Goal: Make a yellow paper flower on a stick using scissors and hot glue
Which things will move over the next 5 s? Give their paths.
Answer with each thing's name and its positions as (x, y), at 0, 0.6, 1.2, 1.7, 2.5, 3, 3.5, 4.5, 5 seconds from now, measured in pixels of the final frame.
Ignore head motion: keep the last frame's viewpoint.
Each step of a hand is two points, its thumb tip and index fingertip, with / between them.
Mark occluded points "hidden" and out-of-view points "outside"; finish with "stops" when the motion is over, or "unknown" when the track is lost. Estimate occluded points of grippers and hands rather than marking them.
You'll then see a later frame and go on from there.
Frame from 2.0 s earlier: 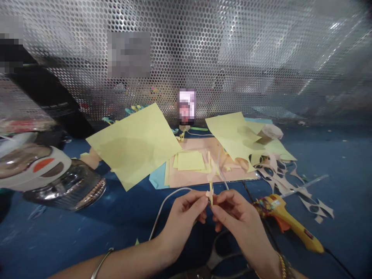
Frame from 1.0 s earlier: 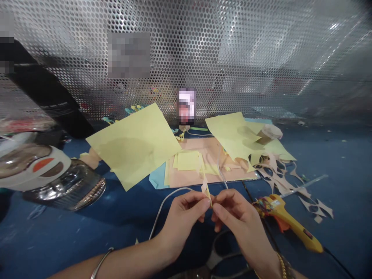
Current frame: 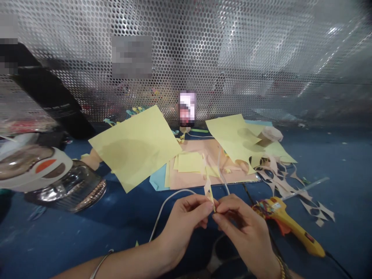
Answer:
yellow paper stick with peach paper strip: (210, 193) (210, 194) (179, 157) (179, 180) (180, 183) (181, 185) (181, 184) (183, 168) (182, 171)
yellow hot glue gun: (282, 217) (282, 217) (282, 217) (282, 217) (282, 217) hidden hidden (226, 217) (230, 209)
left hand: (215, 204)/(217, 209) (217, 205)/(217, 213) (184, 165)/(186, 167) (185, 190)/(188, 194) (187, 194)/(187, 195) (187, 195)/(189, 195) (187, 192)/(188, 194) (189, 176)/(189, 174) (189, 178)/(189, 178)
right hand: (216, 214)/(218, 217) (214, 214)/(218, 218) (231, 199)/(222, 194) (203, 231)/(193, 234) (225, 265)/(220, 261) unknown

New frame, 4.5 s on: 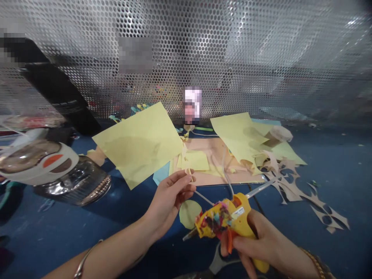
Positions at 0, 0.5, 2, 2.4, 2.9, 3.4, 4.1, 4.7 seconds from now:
yellow hot glue gun: (231, 219) (236, 211) (249, 202) (249, 203) (254, 203) (251, 201) (251, 209) (253, 205)
right hand: (228, 244)/(223, 252) (224, 229)/(222, 232) (232, 206)/(228, 216) (232, 207)/(225, 213) (234, 208)/(227, 216) (234, 207)/(224, 211) (232, 214)/(226, 216) (233, 210)/(225, 216)

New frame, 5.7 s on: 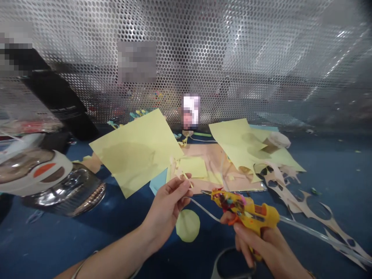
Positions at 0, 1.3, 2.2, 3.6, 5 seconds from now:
left hand: (191, 181)/(191, 177) (195, 182)/(192, 187) (195, 183)/(192, 186) (196, 183)/(193, 185) (193, 180)/(191, 182)
right hand: (231, 219)/(221, 219) (228, 214)/(231, 235) (229, 214)/(236, 238) (230, 214)/(245, 250) (229, 214)/(240, 244)

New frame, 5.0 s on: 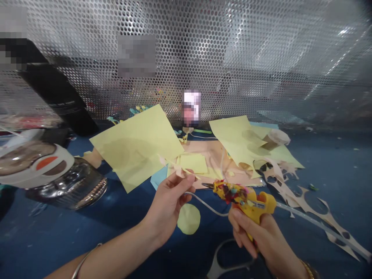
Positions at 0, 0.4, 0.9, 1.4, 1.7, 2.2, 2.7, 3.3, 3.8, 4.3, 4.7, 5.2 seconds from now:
yellow paper stick with peach paper strip: (181, 170) (182, 172) (190, 177) (188, 198) (189, 200) (191, 203) (192, 207) (189, 214) stops
yellow hot glue gun: (248, 203) (253, 206) (259, 201) (262, 203) (263, 204) (263, 203) (263, 204) (264, 204) (260, 204) (258, 204) (273, 200) (283, 224)
left hand: (194, 175)/(192, 177) (196, 177)/(195, 178) (200, 191)/(199, 194) (191, 213)/(193, 216) (191, 216)/(193, 220) (190, 215)/(194, 219) (189, 216)/(193, 217) (186, 216)/(190, 219) stops
right hand: (230, 207)/(240, 236) (232, 211)/(236, 235) (237, 205)/(238, 224) (239, 207)/(239, 224) (239, 207)/(240, 226) (239, 207)/(240, 226) (239, 207)/(240, 226) (238, 206)/(239, 224) (237, 205)/(238, 225) (235, 206)/(232, 220) (253, 205)/(275, 244) (270, 225)/(285, 250)

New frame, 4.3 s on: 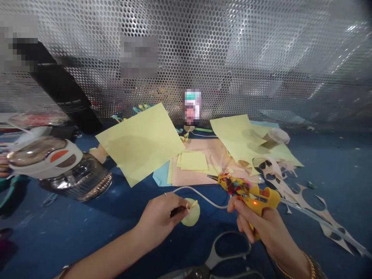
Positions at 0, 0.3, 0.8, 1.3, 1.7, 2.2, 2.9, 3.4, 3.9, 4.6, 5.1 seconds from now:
yellow paper stick with peach paper strip: (191, 206) (191, 206) (191, 206) (191, 205) (192, 205) (191, 205) (190, 215) (181, 187) (189, 211) (193, 220) (196, 199)
yellow paper circle: (190, 212) (190, 212) (190, 212) (190, 212) (190, 212) (190, 212) (199, 224) (205, 204) (209, 209) stops
yellow hot glue gun: (253, 197) (267, 192) (279, 217) (280, 218) stops
left hand: (186, 208)/(190, 212) (186, 209)/(189, 211) (185, 208)/(190, 211) (187, 208)/(190, 213) (188, 210)/(190, 214) (187, 209)/(191, 212) (188, 220)/(194, 230) (196, 200)/(200, 202) (199, 210)/(207, 210) (199, 210)/(208, 209) (200, 203)/(203, 210)
right hand: (233, 199)/(230, 212) (249, 198)/(269, 234) (266, 219)/(280, 242) (276, 218)/(292, 234) (208, 219)/(203, 222) (209, 213)/(205, 216) (276, 234)/(290, 196) (219, 198)/(214, 194) (209, 216)/(200, 205) (212, 212)/(201, 214) (225, 203)/(219, 195)

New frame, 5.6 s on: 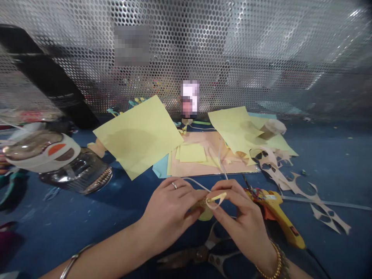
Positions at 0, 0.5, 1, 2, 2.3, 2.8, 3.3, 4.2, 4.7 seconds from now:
yellow paper stick with peach paper strip: (215, 199) (202, 200) (200, 203) (199, 204) (199, 205) (201, 202) (201, 201) (211, 199) (209, 201)
yellow paper circle: (205, 209) (195, 207) (193, 211) (191, 213) (191, 212) (193, 209) (193, 209) (195, 201) (194, 203)
left hand: (199, 202)/(210, 195) (202, 216)/(207, 197) (203, 213)/(205, 202) (180, 176)/(188, 175) (180, 176)/(188, 175) (180, 177)/(189, 176) (181, 182)/(191, 183) (193, 189)/(194, 185) (193, 192)/(193, 186)
right hand: (211, 202)/(208, 202) (201, 205)/(199, 204) (200, 206)/(197, 205) (202, 206)/(198, 209) (201, 206)/(197, 208) (204, 203)/(199, 205) (204, 203)/(199, 204) (211, 200)/(205, 200) (209, 202)/(203, 201)

